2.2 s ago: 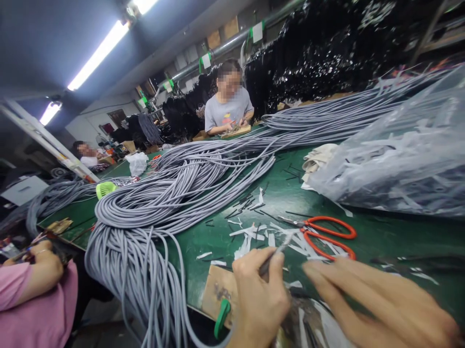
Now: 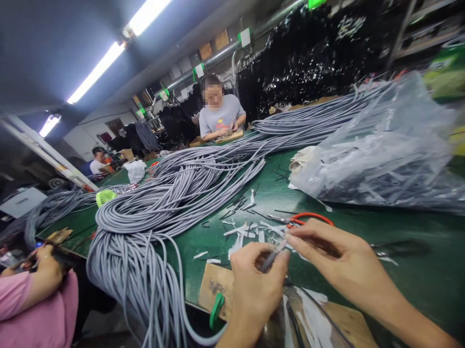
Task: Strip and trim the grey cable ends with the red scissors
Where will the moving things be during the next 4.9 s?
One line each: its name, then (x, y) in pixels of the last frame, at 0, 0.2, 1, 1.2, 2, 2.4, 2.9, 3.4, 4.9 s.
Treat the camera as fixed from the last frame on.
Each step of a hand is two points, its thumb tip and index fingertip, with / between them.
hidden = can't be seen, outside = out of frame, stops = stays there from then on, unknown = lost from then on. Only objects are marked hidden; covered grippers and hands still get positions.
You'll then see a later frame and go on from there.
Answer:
grey cable: (270, 259) (265, 256) (265, 251) (260, 257) (271, 249) (265, 255) (267, 250) stops
thin dark metal blade: hidden (320, 245) hidden hidden hidden hidden hidden hidden (324, 258)
left hand: (281, 252)/(283, 259) (270, 242)/(277, 268) (272, 232)/(268, 248) (259, 232)/(263, 244) (288, 244)/(277, 257) (289, 260)/(265, 239) (277, 257)/(265, 242) (283, 251)/(271, 253) (280, 253)/(269, 241)
right hand: (282, 234)/(284, 240) (280, 237)/(284, 247) (276, 238)/(283, 251) (271, 238)/(278, 249) (274, 238)/(278, 241) (266, 245)/(266, 246) (276, 232)/(280, 237) (288, 233)/(286, 235) (286, 231)/(293, 232)

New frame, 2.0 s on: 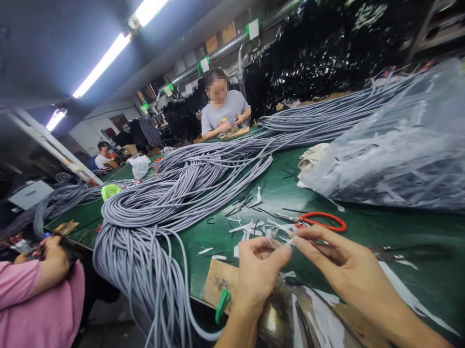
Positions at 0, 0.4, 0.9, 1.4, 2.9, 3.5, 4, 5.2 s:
grey cable: (282, 247) (275, 253) (277, 249) (279, 249) (279, 247) (275, 249) (271, 244) (281, 254)
thin dark metal blade: hidden hidden hidden hidden (341, 258) (334, 269) (321, 271) (312, 293)
left hand: (301, 243)/(287, 256) (301, 259)/(274, 237) (287, 256)/(275, 240) (295, 250)/(281, 252) (291, 252)/(278, 240) (289, 246)/(286, 240) (275, 227)/(278, 259) (282, 256)/(297, 243)
right hand: (288, 236)/(289, 240) (277, 244)/(275, 244) (288, 231)/(290, 235) (301, 232)/(298, 234) (299, 230)/(305, 231) (289, 244)/(298, 246) (278, 245)/(296, 239) (293, 252)/(284, 256)

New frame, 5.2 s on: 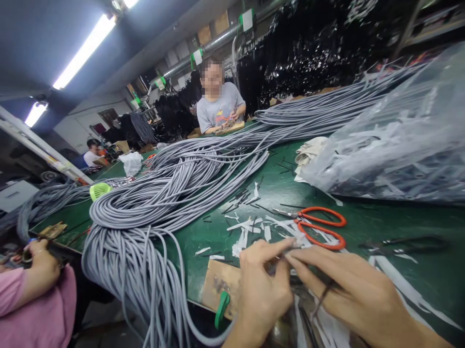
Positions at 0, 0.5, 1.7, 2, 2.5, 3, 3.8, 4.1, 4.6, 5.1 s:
grey cable: (283, 254) (284, 262) (291, 254) (295, 258) (287, 249) (283, 256) (288, 261) (272, 252) (279, 250) (280, 262)
thin dark metal blade: (321, 300) hidden hidden hidden (329, 249) hidden hidden hidden hidden hidden
left hand: (283, 256)/(298, 241) (288, 238)/(283, 262) (299, 253)/(293, 245) (291, 255)/(308, 274) (296, 251)/(292, 240) (289, 261)/(290, 244) (295, 264)/(298, 254) (274, 252)/(279, 241) (278, 251)/(282, 243) (278, 243)/(282, 260)
right hand: (299, 254)/(288, 258) (292, 241)/(286, 250) (294, 235)/(292, 245) (302, 237)/(301, 249) (296, 240)/(292, 230) (315, 241)/(310, 251) (294, 251)/(298, 266) (308, 253)/(318, 257) (285, 242)/(285, 258) (283, 244)/(278, 249)

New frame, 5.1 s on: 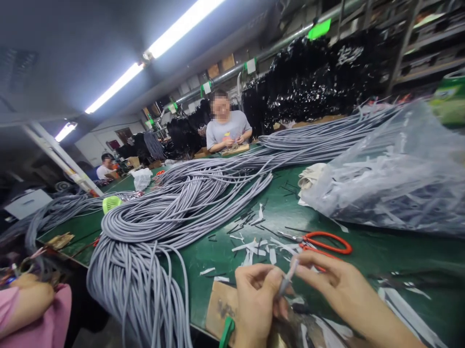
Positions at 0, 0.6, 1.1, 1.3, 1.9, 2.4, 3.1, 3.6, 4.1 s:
grey cable: (284, 284) (275, 288) (292, 279) (302, 289) (305, 296) (285, 276) (281, 273) (298, 280) (306, 311)
left hand: (281, 264)/(287, 284) (262, 261)/(272, 262) (282, 272)/(292, 281) (299, 284)/(309, 298) (301, 287)/(319, 310) (280, 270)/(300, 287) (276, 270)/(284, 265) (292, 276)/(306, 272) (316, 313)/(321, 314)
right hand: (286, 265)/(283, 272) (279, 285)/(279, 310) (306, 276)/(309, 294) (297, 267)/(306, 286) (292, 265)/(318, 299) (297, 266)/(289, 264) (299, 268)/(297, 294) (323, 247)/(330, 282) (300, 274)/(328, 304)

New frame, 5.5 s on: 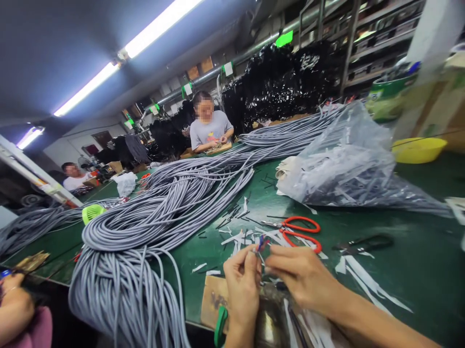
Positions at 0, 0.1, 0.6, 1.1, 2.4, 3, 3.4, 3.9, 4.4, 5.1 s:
grey cable: (256, 253) (233, 242) (240, 262) (255, 273) (263, 270) (262, 271) (263, 266) (254, 257) (259, 254) (250, 258)
red scissors: (291, 230) (291, 230) (290, 235) (296, 254) (298, 258) (303, 248) (299, 248) (293, 251) (290, 252) (278, 268)
left hand: (251, 243)/(257, 249) (239, 238)/(244, 243) (252, 252)/(251, 264) (258, 267)/(270, 292) (266, 280)/(286, 305) (262, 266)/(262, 249) (275, 254)/(267, 239) (255, 249)/(260, 254) (264, 249)/(260, 251) (249, 265)/(261, 276)
right hand: (270, 259)/(272, 280) (268, 267)/(274, 289) (299, 233)/(289, 233) (272, 255)/(285, 256) (281, 268)/(295, 262) (277, 256)/(298, 259) (269, 251)/(279, 250) (263, 250)/(272, 253) (266, 256)/(274, 254) (274, 267)/(277, 272)

